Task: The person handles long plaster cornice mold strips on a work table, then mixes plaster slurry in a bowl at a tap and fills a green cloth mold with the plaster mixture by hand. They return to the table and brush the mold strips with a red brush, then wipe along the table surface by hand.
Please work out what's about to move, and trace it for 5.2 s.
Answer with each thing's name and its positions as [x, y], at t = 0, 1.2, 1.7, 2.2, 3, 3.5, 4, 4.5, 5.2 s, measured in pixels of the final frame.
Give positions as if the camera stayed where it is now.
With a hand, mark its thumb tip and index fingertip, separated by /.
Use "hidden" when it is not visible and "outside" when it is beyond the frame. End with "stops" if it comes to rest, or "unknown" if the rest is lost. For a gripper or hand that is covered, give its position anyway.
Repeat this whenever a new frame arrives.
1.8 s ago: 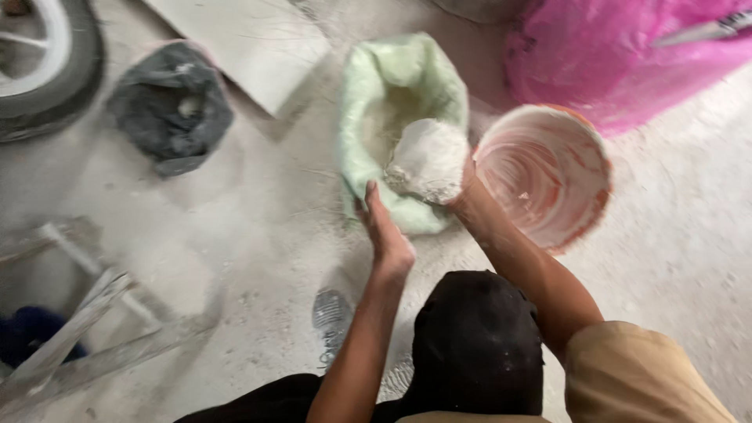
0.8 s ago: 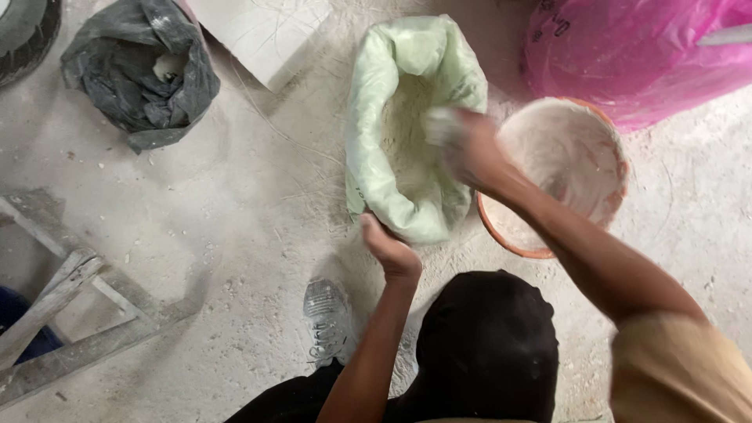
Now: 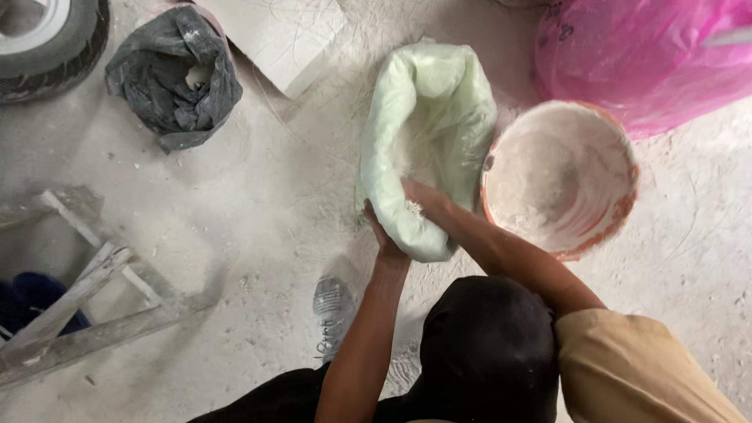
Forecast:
light green plaster sack: [425, 147] [417, 158] [433, 180] [413, 191] [419, 144] [423, 148] [428, 132] [418, 136] [418, 135]
left hand: [361, 209]/[391, 184] [401, 85]/[421, 38] [422, 89]/[429, 59] [402, 98]/[407, 67] [362, 187]/[358, 177] [325, 198]/[345, 185] [432, 204]/[391, 190] [390, 192]/[380, 186] [382, 201]/[383, 188]
right hand: [388, 191]/[379, 172] [541, 188]/[546, 164] [381, 157]/[378, 138] [375, 234]/[362, 220] [372, 194]/[368, 182] [379, 199]/[374, 189] [419, 141]/[401, 143] [563, 145]/[538, 138] [443, 159]/[432, 143]

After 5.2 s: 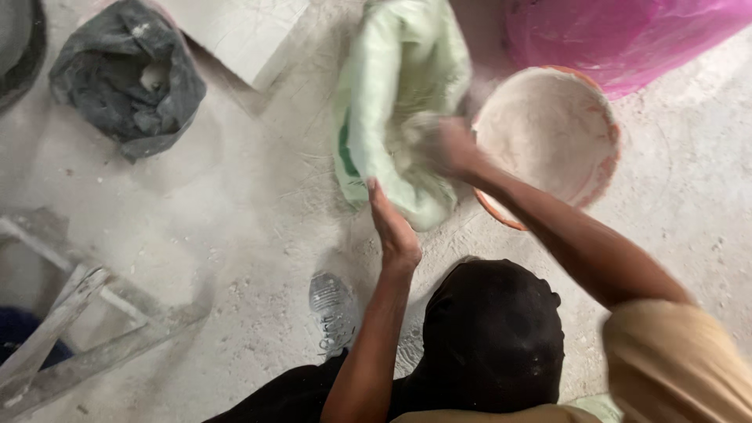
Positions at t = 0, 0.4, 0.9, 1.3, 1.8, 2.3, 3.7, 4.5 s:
light green plaster sack: [399, 112] [405, 122] [404, 124] [392, 129] [391, 120] [398, 111] [404, 140] [400, 122]
left hand: [370, 183]/[368, 171] [345, 180]/[368, 167] [362, 192]/[390, 177] [348, 192]/[374, 167] [394, 206]/[384, 197] [425, 203]/[401, 189] [348, 213]/[374, 186] [359, 193]/[387, 167]
right hand: [426, 136]/[413, 121] [361, 172]/[349, 164] [357, 169]/[348, 168] [351, 168]/[341, 174] [498, 108]/[467, 112] [553, 129]/[551, 128] [384, 137]/[364, 152] [532, 141]/[525, 134]

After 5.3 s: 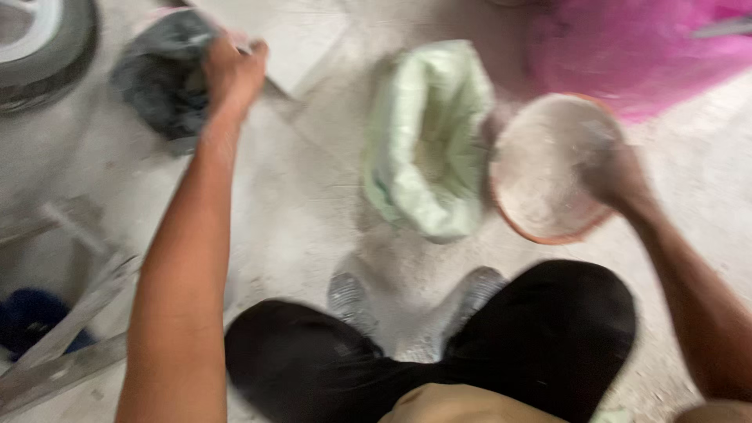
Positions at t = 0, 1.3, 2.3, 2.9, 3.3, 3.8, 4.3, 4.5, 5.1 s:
black plastic bag: [170, 78] [248, 153] [321, 190] [334, 196] [342, 207] [274, 193] [269, 181] [275, 191] [284, 190]
left hand: [264, 35]/[246, 40] [267, 202]/[255, 188] [301, 217]/[303, 215] [310, 215]/[310, 214] [365, 232]/[369, 237] [237, 174]/[241, 178] [221, 171]/[220, 167] [233, 187]/[233, 182] [255, 179]/[238, 178]
right hand: [586, 159]/[588, 152] [259, 144]/[260, 120] [335, 191]/[332, 191] [319, 206]/[321, 217] [329, 200]/[321, 211] [315, 174]/[305, 181] [457, 100]/[418, 118] [555, 103]/[544, 127] [575, 145]/[582, 137]

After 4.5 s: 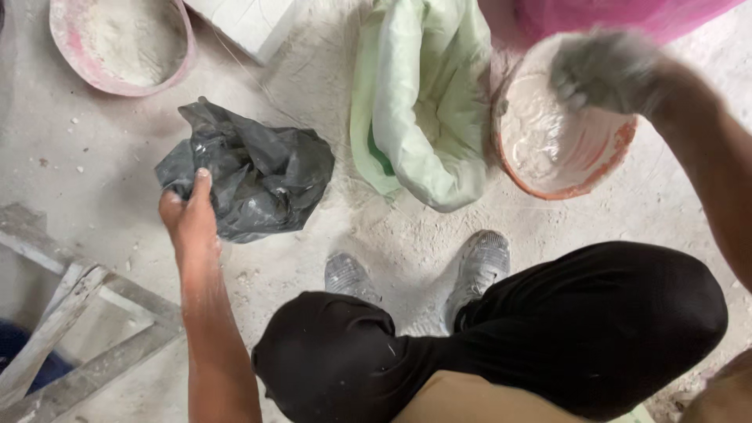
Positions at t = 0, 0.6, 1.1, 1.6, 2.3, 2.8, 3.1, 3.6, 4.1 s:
light green plaster sack: [423, 103] [423, 103] [423, 103] [423, 103] [421, 120] [419, 124] [425, 85] [394, 81] [394, 81]
orange plaster-coated bucket: [564, 118] [564, 118] [564, 118] [564, 118] [564, 118] [564, 118] [564, 118] [564, 118] [546, 126]
black plastic bag: [249, 172] [256, 169] [118, 58] outside stops
left hand: [199, 172]/[197, 166] [223, 161]/[202, 161] outside outside [380, 161]/[359, 131] [383, 127]/[365, 97] [386, 62]/[380, 29] [423, 25]/outside [480, 131]/[452, 96]
right hand: [560, 40]/[548, 70] [566, 91]/[572, 83] [582, 83]/[581, 78] [566, 84]/[568, 79] [354, 154]/[356, 148] [358, 164]/[357, 171] [527, 96]/[506, 96] [546, 107]/[541, 97] [600, 111]/[602, 110]

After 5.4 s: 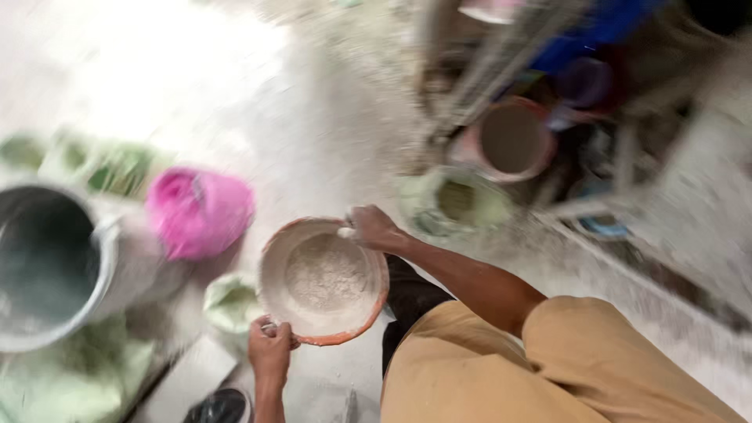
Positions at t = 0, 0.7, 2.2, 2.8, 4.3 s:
orange plaster-coated bucket: [323, 280] [448, 266] outside outside outside
left hand: [288, 324]/[273, 316] [391, 287]/[374, 279] [696, 176]/[675, 164] [501, 216]/[494, 223] outside
right hand: [339, 231]/[353, 226] [474, 217]/[485, 211] outside outside outside

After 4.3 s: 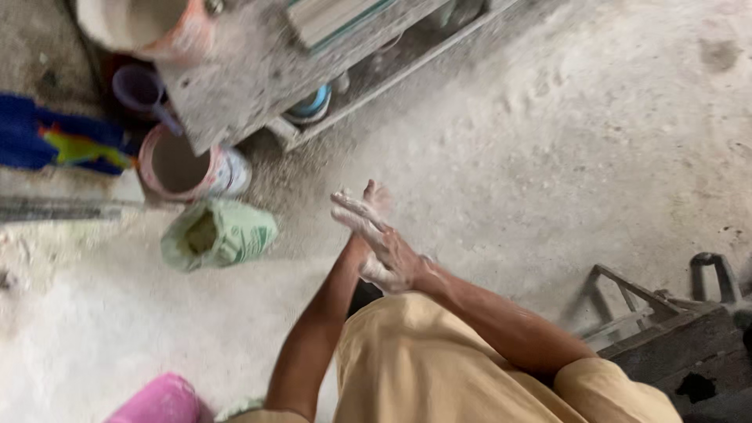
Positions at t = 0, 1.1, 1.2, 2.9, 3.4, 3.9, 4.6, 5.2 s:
red brush: hidden hidden hidden hidden hidden outside outside [280, 55]
left hand: [347, 191]/[375, 177] [346, 44]/[331, 36] [351, 42]/[333, 29] outside outside [444, 62]/[427, 71] [386, 151]/[373, 169] [304, 122]/[290, 134]
right hand: [370, 245]/[352, 206] [531, 111]/[540, 115] [537, 82]/[543, 86] unknown

